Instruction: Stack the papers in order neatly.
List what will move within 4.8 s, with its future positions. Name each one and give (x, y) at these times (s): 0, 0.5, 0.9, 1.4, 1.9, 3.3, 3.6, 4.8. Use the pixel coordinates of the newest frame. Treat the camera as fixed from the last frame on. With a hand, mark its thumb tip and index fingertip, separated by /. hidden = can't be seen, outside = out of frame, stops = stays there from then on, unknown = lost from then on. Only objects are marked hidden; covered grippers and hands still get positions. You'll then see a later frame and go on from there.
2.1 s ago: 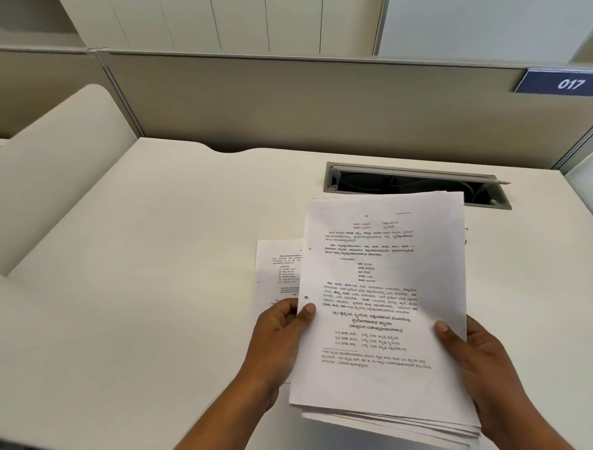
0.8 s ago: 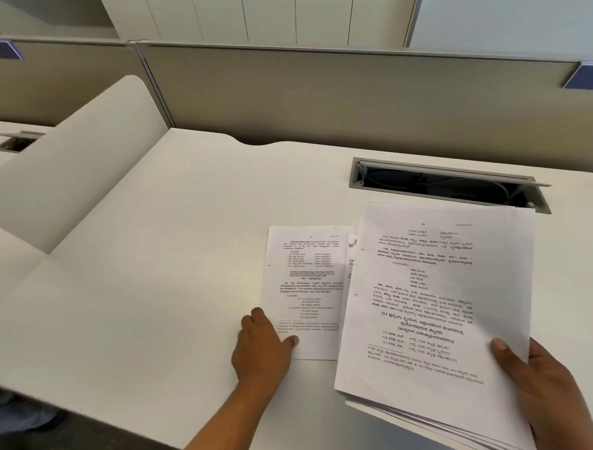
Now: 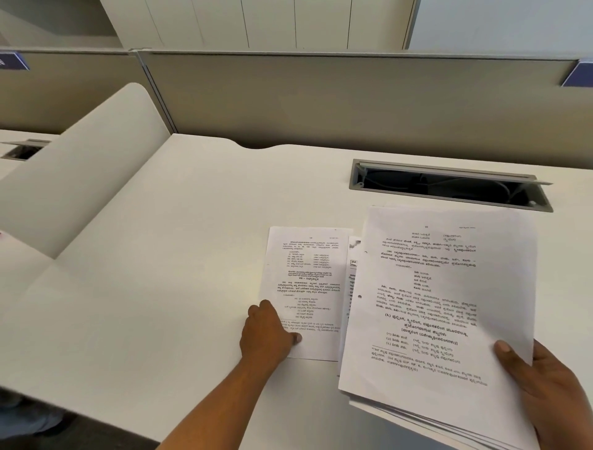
stack of printed papers: (441, 322) (456, 319) (447, 316) (462, 327) (472, 331) (410, 308) (373, 269) (370, 291)
sheet with Kannada text: (304, 291) (296, 284) (301, 281) (317, 270) (316, 253) (402, 303) (373, 265) (372, 289)
left hand: (300, 333)/(272, 316) (278, 329)/(229, 317) (282, 330)/(260, 318) (283, 264)/(274, 270) (283, 235)/(282, 243) (358, 291)/(366, 285) (327, 283)/(330, 268) (325, 289)/(332, 285)
right hand: (492, 346)/(487, 343) (527, 356)/(498, 343) (519, 351)/(488, 337) (514, 353)/(508, 349) (529, 360)/(524, 356) (467, 309)/(447, 305) (417, 293)/(408, 284) (451, 289)/(414, 297)

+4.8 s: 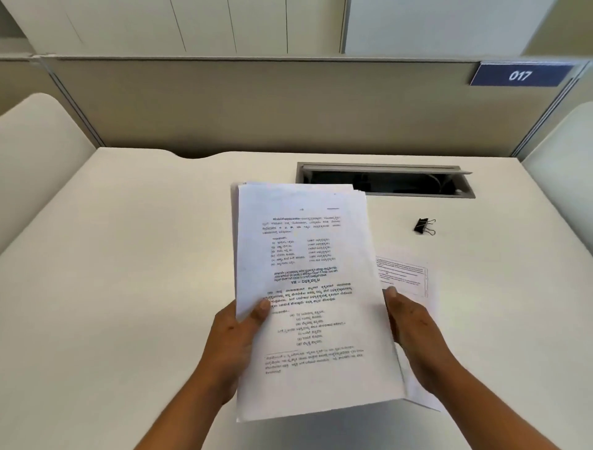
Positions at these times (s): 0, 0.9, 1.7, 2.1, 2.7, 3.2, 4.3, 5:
stack of printed papers: (313, 299) (267, 320) (259, 317) (247, 322) (302, 314) (308, 308) (300, 304) (273, 318)
sheet with Kannada text: (313, 297) (268, 320) (261, 317) (242, 318) hidden hidden hidden hidden
sheet with boxed text: (408, 288) (399, 312) (415, 287) (331, 301) (290, 314) (298, 304) (291, 304) (271, 319)
exam cover sheet: (313, 305) (313, 305) (313, 305) (313, 305) (313, 305) (313, 305) (313, 305) (383, 306)
left hand: (269, 303)/(276, 297) (237, 324)/(241, 318) (223, 323)/(231, 319) (246, 317)/(254, 317) (267, 335)/(255, 349) (262, 321)/(276, 317) (250, 311)/(258, 306) (229, 324)/(237, 319)
right hand: (386, 286)/(357, 298) (414, 350)/(459, 349) (473, 324)/(463, 316) (399, 331)/(388, 329) (363, 334)/(379, 351) (371, 329)/(380, 321) (388, 310)/(381, 331) (405, 344)/(445, 341)

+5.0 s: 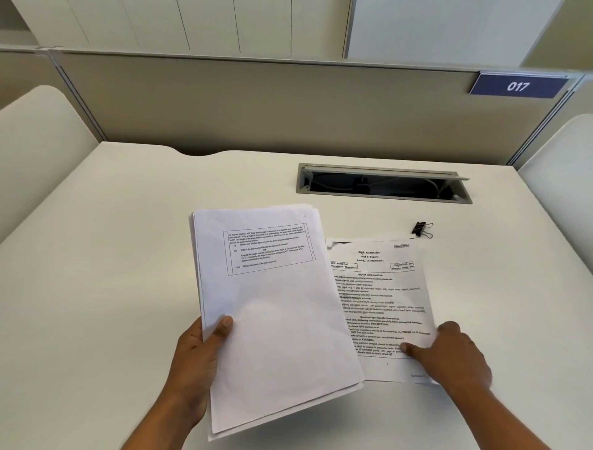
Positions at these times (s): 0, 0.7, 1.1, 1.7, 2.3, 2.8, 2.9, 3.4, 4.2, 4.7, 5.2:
stack of printed papers: (273, 314) (266, 314) (257, 312) (264, 312) (312, 314) (316, 309) (318, 307) (323, 305) (338, 252) (344, 214) (342, 206)
sheet with boxed text: (274, 311) (268, 311) (259, 309) (262, 308) hidden hidden hidden hidden hidden hidden hidden
exam cover sheet: (380, 306) (380, 304) (407, 279) (359, 262) (304, 300) (294, 298) (296, 297) (303, 293) (332, 213) (338, 144) (334, 141)
left hand: (230, 318)/(237, 313) (222, 317)/(230, 312) (213, 315)/(219, 308) (232, 312)/(237, 303) (266, 317)/(275, 313) (271, 314)/(280, 308) (274, 313)/(284, 310) (271, 305)/(281, 303) (298, 260)/(300, 253) (316, 214)/(312, 187) (315, 207)/(316, 179)
right hand: (401, 343)/(440, 342) (428, 333)/(422, 331) (456, 324)/(447, 326) (419, 311)/(403, 312) (380, 327)/(372, 334) (379, 339)/(365, 323) (370, 335)/(362, 328) (367, 342)/(369, 340) (362, 281)/(364, 265) (367, 224)/(373, 198) (369, 210)/(370, 185)

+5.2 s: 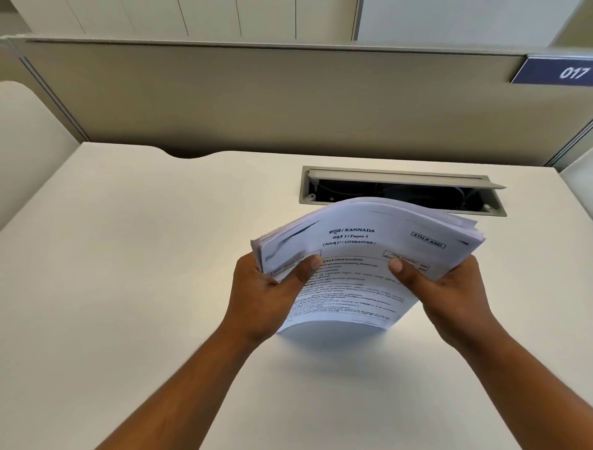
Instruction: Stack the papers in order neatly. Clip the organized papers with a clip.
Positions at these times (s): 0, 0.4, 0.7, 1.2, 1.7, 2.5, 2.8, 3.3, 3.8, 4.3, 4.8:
stack of printed papers: (357, 263) (356, 266) (356, 273) (356, 278) (357, 271) (356, 272) (358, 272) (358, 267) (350, 273) (335, 326) (327, 330)
exam cover sheet: (357, 265) (356, 269) (356, 275) (356, 279) (357, 273) (356, 273) (358, 274) (358, 269) (350, 275) (335, 326) (327, 330)
left hand: (321, 259)/(322, 229) (318, 252)/(318, 231) (314, 250)/(312, 232) (310, 251)/(324, 232) (305, 236)/(315, 219) (320, 253)/(317, 232) (290, 207)/(336, 230) (317, 253)/(319, 230) (314, 259)/(315, 247) (296, 268)/(301, 268) (291, 271)/(298, 261)
right hand: (393, 263)/(396, 233) (403, 257)/(402, 231) (412, 246)/(402, 223) (464, 231)/(406, 233) (407, 261)/(403, 252) (398, 262)/(404, 237) (393, 263)/(405, 232) (397, 265)/(401, 238) (392, 273)/(391, 268) (365, 297)/(364, 283) (423, 271)/(430, 270)

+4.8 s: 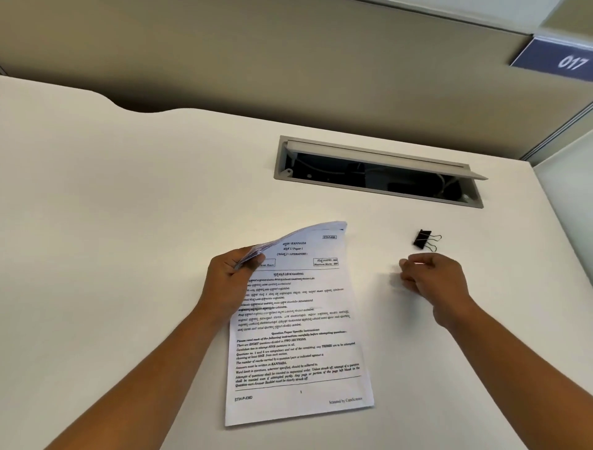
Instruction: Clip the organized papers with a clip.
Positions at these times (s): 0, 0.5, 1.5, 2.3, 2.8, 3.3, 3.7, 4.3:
black binder clip: (424, 239) (423, 238) (343, 263) (288, 238) (276, 238) (273, 238) (279, 234) (259, 221)
right hand: (401, 261)/(407, 260) (432, 232)/(440, 238) (350, 264)/(357, 256) (305, 240)/(300, 221) (291, 230)/(281, 219) (284, 245)/(271, 217) (305, 214)/(322, 180) (362, 316)/(346, 315)

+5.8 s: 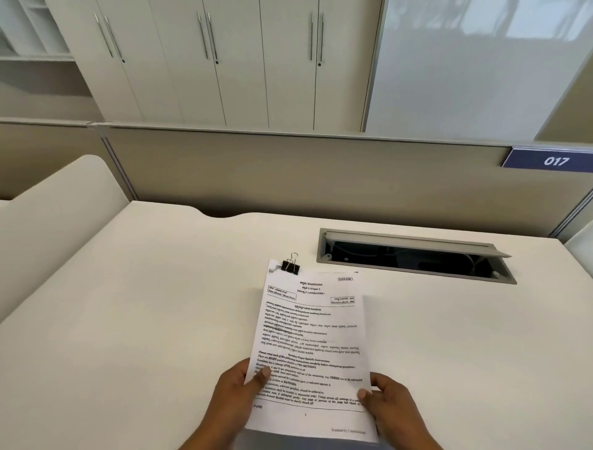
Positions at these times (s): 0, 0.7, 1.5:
stack of printed papers: (313, 345) (273, 277) (275, 275)
exam cover sheet: (313, 345) (273, 277) (275, 275)
black binder clip: (291, 266) (261, 224) (263, 226)
left hand: (267, 367)/(275, 365) (242, 289)/(245, 289) (243, 289)/(228, 287)
right hand: (361, 402)/(353, 390) (308, 304)/(309, 305) (304, 298)/(315, 297)

